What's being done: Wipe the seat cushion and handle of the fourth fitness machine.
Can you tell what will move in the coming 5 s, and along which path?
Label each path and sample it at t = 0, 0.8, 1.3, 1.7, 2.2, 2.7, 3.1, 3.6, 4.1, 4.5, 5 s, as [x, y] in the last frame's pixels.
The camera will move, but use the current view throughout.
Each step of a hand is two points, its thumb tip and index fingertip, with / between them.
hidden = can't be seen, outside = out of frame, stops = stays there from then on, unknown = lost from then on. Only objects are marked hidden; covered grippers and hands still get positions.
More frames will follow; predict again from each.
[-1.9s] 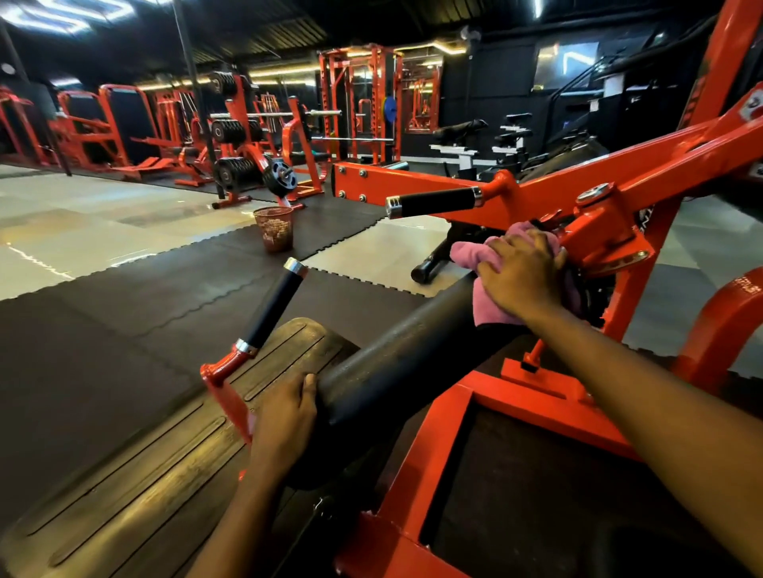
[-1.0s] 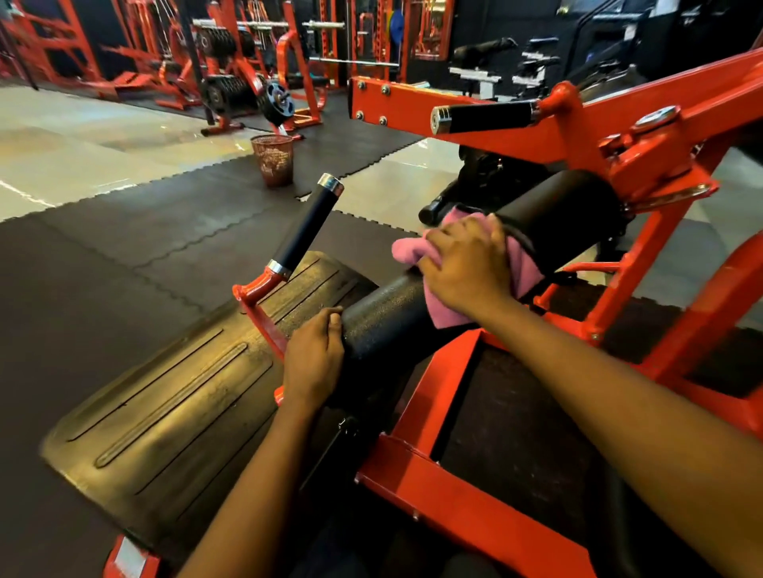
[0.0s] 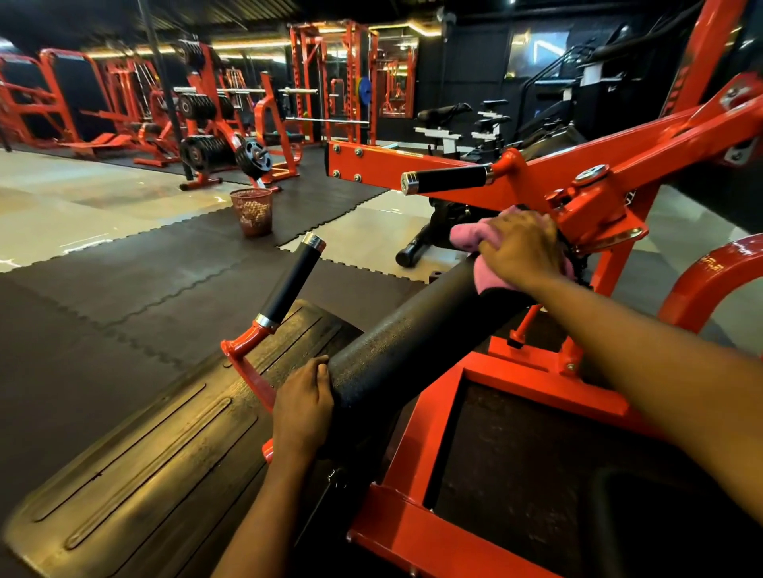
pink cleaning cloth: [503, 250] [401, 343] [364, 367] [342, 387] [338, 391] [329, 394] [343, 389] [388, 342] [413, 327] [470, 269] [430, 324]
left hand: [323, 365]/[327, 357] [353, 311]/[353, 314] [383, 329]/[371, 330] [374, 335]/[360, 335] [359, 355]/[342, 345] [364, 335]/[349, 331] [374, 339]/[361, 325] [427, 297]/[414, 295] [338, 335]/[343, 337] [335, 355]/[341, 365] [340, 360]/[343, 370]
right hand: [488, 242]/[491, 231] [422, 271]/[417, 274] [476, 265]/[469, 263] [479, 264]/[469, 259] [482, 265]/[472, 257] [507, 299]/[501, 276] [507, 297]/[499, 274] [506, 296]/[497, 274] [447, 278]/[445, 273] [458, 269]/[458, 251] [406, 324]/[402, 303]

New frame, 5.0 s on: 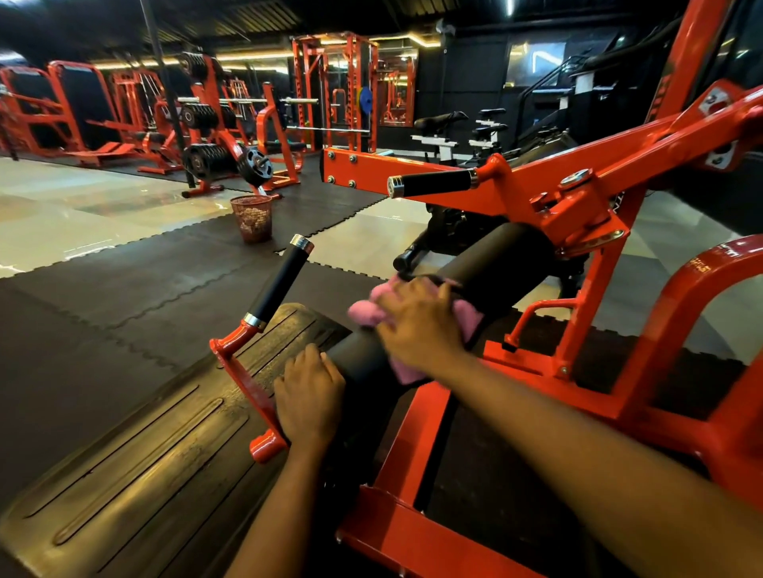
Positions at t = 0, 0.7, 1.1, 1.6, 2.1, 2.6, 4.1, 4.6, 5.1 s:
pink cleaning cloth: [415, 324] [456, 291] [508, 248] [398, 340] [365, 359] [363, 355] [325, 400] [416, 321] [421, 316]
left hand: [325, 359]/[329, 369] [347, 391]/[329, 373] [343, 400]/[333, 385] [327, 313]/[334, 305] [370, 322]/[362, 326] [385, 308]/[379, 308] [332, 360]/[323, 341] [443, 280]/[427, 280] [335, 342]/[341, 350]
right hand: [390, 323]/[388, 304] [424, 289]/[422, 275] [493, 245]/[490, 230] [394, 286]/[389, 278] [483, 264]/[479, 249] [483, 269]/[478, 250] [506, 305]/[500, 273] [512, 297]/[505, 273] [362, 331]/[364, 294]

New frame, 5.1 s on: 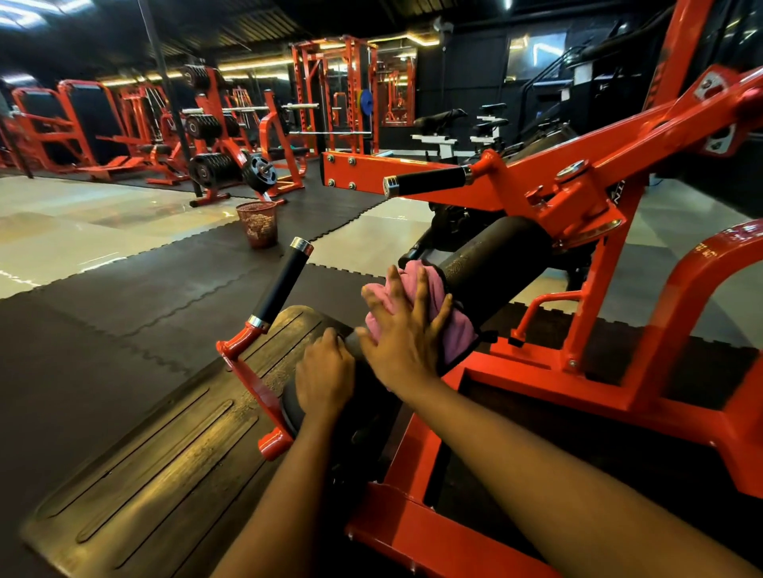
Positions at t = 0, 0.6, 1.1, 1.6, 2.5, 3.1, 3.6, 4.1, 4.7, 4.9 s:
pink cleaning cloth: [420, 312] [492, 255] [493, 252] [425, 318] [425, 308] [390, 347] [349, 372] [306, 393] [337, 385] [312, 400]
left hand: [337, 341]/[344, 348] [340, 343]/[344, 347] [343, 350]/[344, 350] [362, 374]/[348, 359] [325, 372]/[331, 366] [340, 316]/[350, 322] [346, 329]/[344, 336] [313, 346]/[308, 351] [347, 347]/[337, 335] [332, 354]/[321, 346]
right hand: [363, 329]/[363, 293] [464, 251]/[464, 238] [478, 248]/[465, 233] [400, 334]/[387, 319] [418, 305]/[399, 283] [396, 287]/[394, 268] [468, 262]/[465, 247] [485, 280]/[483, 254] [483, 280]/[482, 253] [490, 280]/[487, 251]

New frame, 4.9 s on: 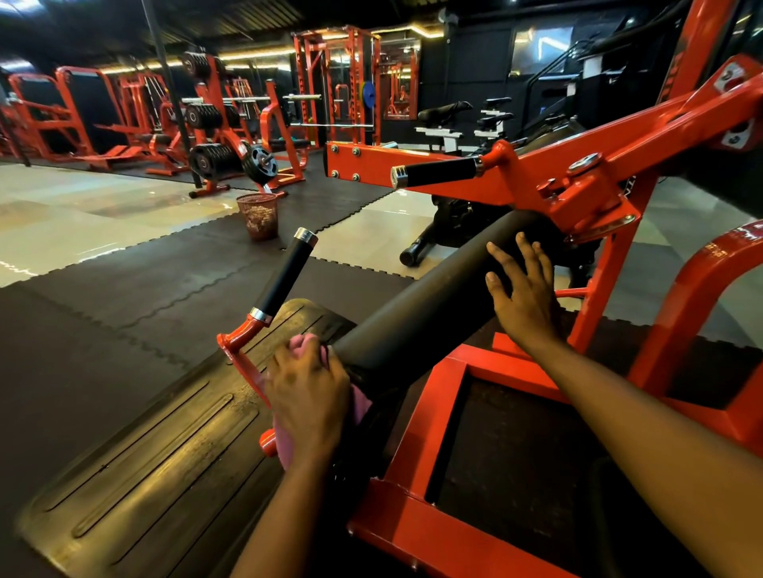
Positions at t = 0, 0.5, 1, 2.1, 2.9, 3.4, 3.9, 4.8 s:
pink cleaning cloth: [315, 396] [434, 294] [324, 378] [390, 338] [500, 240] [426, 324] [464, 283] [353, 367]
left hand: [335, 349]/[324, 340] [455, 267]/[449, 260] [334, 343]/[330, 330] [422, 290]/[407, 293] [332, 342]/[337, 349] [341, 357]/[335, 353] [355, 379]/[338, 365] [292, 355]/[300, 341]
right hand: [498, 275]/[496, 245] [514, 269]/[515, 244] [479, 277]/[509, 250] [498, 291]/[513, 261] [488, 243]/[480, 225] [417, 322]/[394, 297] [439, 293]/[426, 269] [338, 340]/[328, 316]

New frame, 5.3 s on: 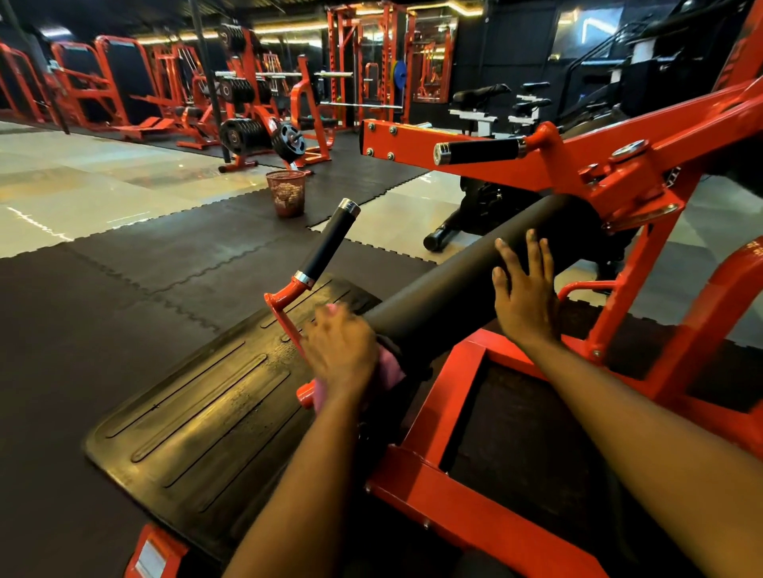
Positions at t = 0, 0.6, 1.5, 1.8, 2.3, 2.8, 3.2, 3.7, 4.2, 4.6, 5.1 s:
pink cleaning cloth: [355, 362] [418, 297] [469, 289] [467, 272] [501, 257] [552, 216] [414, 322] [449, 354] [432, 353] [456, 85] hidden
left hand: [351, 318]/[346, 314] [460, 255]/[453, 253] [428, 271]/[426, 243] [371, 304]/[369, 320] [396, 341]/[378, 323] [349, 333]/[346, 323] [333, 342]/[336, 329] [418, 303]/[414, 282] [396, 300]/[429, 267] [354, 8]/outside unknown
right hand: [501, 272]/[501, 244] [509, 290]/[516, 261] [497, 266]/[504, 238] [449, 280]/[445, 246] [469, 262]/[460, 244] [535, 214]/[527, 199] [398, 320]/[387, 301] [433, 346]/[489, 268] [453, 347]/[479, 324] [569, 45]/[613, 102] unknown

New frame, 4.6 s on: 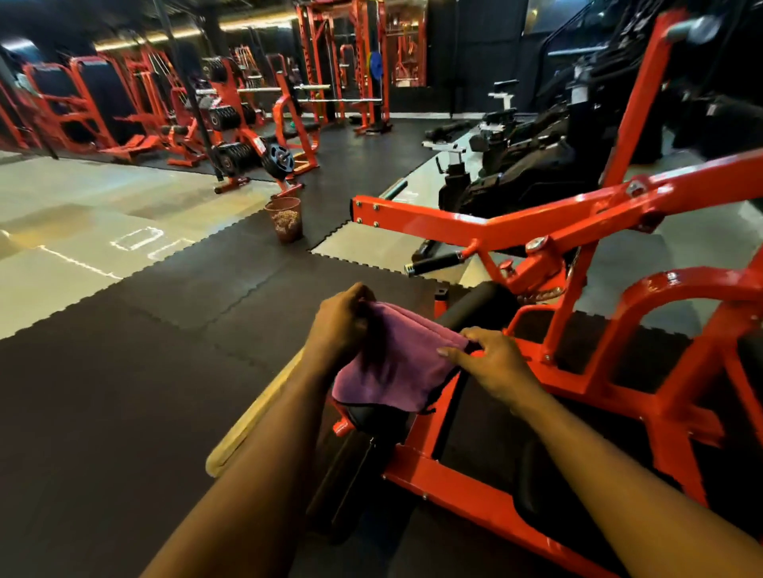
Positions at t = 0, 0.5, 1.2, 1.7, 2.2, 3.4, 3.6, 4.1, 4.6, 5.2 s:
pink cleaning cloth: [398, 358] [354, 459] hidden hidden hidden hidden hidden hidden hidden hidden
left hand: [358, 321]/[372, 306] [344, 434]/[310, 355] unknown
right hand: [432, 351]/[453, 357] [367, 349]/[331, 371] unknown

